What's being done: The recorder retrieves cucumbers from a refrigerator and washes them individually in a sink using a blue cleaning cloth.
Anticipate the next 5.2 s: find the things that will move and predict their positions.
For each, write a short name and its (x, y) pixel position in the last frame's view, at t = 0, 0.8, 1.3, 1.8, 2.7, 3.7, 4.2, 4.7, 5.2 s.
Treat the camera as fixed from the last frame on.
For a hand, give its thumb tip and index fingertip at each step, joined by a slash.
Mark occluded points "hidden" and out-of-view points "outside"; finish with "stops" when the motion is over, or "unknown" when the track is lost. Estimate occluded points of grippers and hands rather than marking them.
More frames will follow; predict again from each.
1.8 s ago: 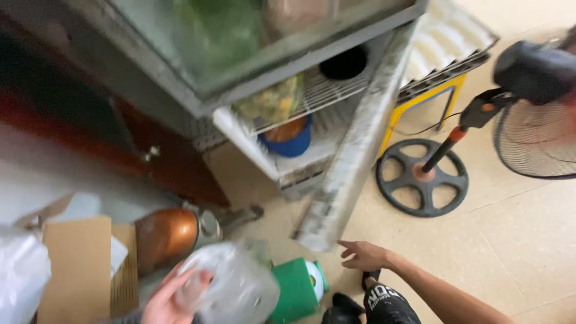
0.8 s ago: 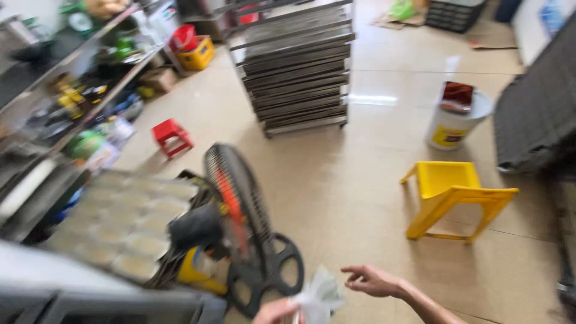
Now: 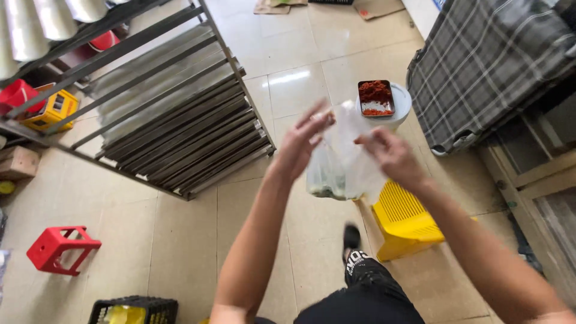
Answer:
clear plastic cucumber bag: (342, 162) outside outside outside outside outside outside outside outside
left hand: (323, 118)/(325, 102) outside outside outside outside outside outside outside outside
right hand: (363, 144)/(359, 143) outside outside outside outside outside outside outside outside

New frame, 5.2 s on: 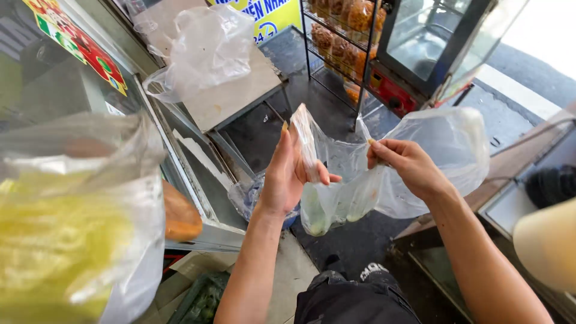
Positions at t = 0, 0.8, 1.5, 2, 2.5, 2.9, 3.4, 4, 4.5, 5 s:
clear plastic cucumber bag: (369, 176) outside outside outside outside outside outside outside outside outside
left hand: (278, 135)/(307, 112) outside outside outside outside outside outside outside outside outside/(191, 4)
right hand: (375, 145)/(367, 158) outside outside outside outside outside outside outside outside outside

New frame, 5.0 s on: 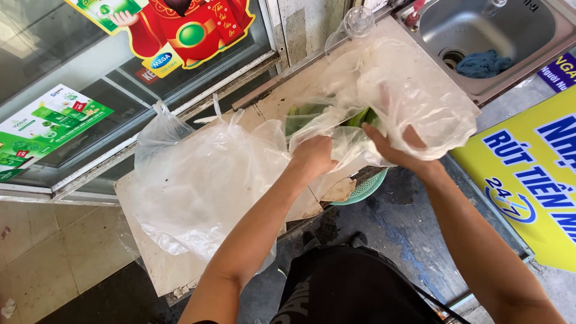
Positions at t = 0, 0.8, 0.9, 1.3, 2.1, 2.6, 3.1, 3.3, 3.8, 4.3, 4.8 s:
clear plastic cucumber bag: (369, 117) (362, 120) (359, 120) (390, 109) (454, 60) (436, 82) (441, 68) (426, 59) (467, 29) (469, 36) (400, 79)
pair of green cucumbers: hidden hidden hidden hidden (505, 16) (468, 67) (518, 22) outside (451, 92) hidden hidden
left hand: (335, 157)/(325, 143) (330, 162)/(330, 155) (330, 165)/(325, 153) (374, 128)/(361, 127) (501, 78)/(479, 36) (475, 7)/(456, 27) (461, 37)/(452, 27) (429, 32)/(410, 20) (440, 60)/(387, 48) (429, 51)/(418, 64) (365, 125)/(346, 128)
right hand: (353, 146)/(358, 127) (385, 162)/(384, 142) (388, 156)/(385, 135) (415, 124)/(392, 103) (527, 22)/outside (518, 66)/(499, 20) outside outside (466, 41)/(450, 43) outside (405, 80)/(394, 93)

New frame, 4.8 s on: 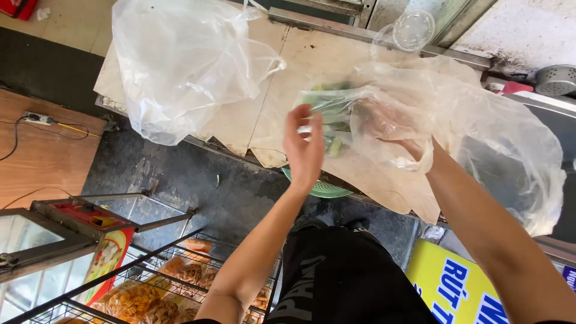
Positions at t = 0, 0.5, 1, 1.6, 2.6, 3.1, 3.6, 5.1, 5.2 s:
clear plastic cucumber bag: (414, 126) (407, 130) (413, 147) (431, 161) (408, 150) (403, 145) (401, 135) (404, 133) (404, 124)
light green cucumber: hidden hidden (346, 145) (369, 147) (488, 185) (520, 185) stops
handful of green cucumbers: hidden (332, 99) (332, 99) (332, 99) (332, 99) (332, 99) (324, 110) (357, 126) (382, 130)
left hand: (320, 116)/(309, 105) (304, 131)/(290, 128) (318, 132)/(294, 123) (345, 116)/(308, 93) (313, 96)/(306, 76) (302, 98)/(292, 84) (300, 96)/(297, 92) (283, 87)/(290, 97) (267, 86)/(276, 94)
right hand: (415, 130)/(397, 133) (373, 132)/(359, 112) (382, 148)/(370, 129) (391, 171)/(380, 157) (505, 185)/(502, 173) (397, 174)/(391, 174) (332, 120)/(329, 93) (365, 148)/(361, 105) (389, 153)/(391, 109)

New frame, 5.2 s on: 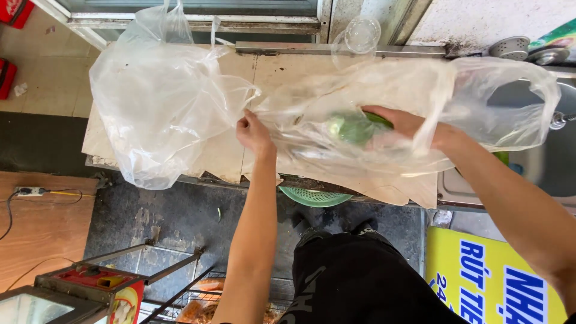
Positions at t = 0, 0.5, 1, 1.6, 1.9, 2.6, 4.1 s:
clear plastic cucumber bag: (378, 117) (414, 119) (323, 104) (354, 110) (336, 112) (303, 97) outside
handful of green cucumbers: (358, 126) (466, 86) (545, 118) (460, 128) (460, 128) (460, 128) hidden
left hand: (243, 110)/(254, 116) (292, 88)/(290, 97) (210, 110)/(218, 114) (317, 157)/(271, 93) (327, 150)/(311, 126) (219, 192)/(199, 174) outside/(6, 108)
right hand: (370, 145)/(362, 105) (474, 89)/(455, 85) (542, 112)/(517, 115) (461, 156)/(467, 122) (371, 184)/(378, 109) (328, 114)/(334, 78) outside

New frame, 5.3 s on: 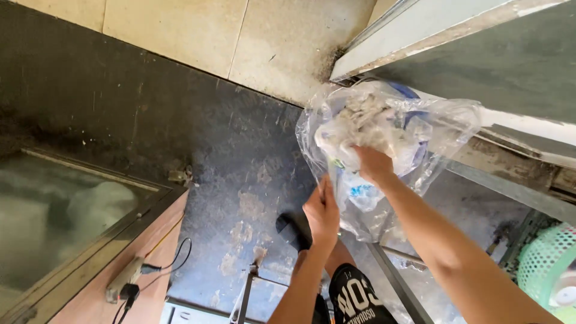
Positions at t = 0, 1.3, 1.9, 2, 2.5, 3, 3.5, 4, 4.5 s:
clear plastic cucumber bag: (364, 131) (391, 150) hidden hidden hidden hidden hidden hidden hidden
left hand: (328, 184)/(327, 176) (305, 288)/(295, 253) unknown
right hand: (367, 166)/(353, 147) (384, 183)/(386, 156) unknown

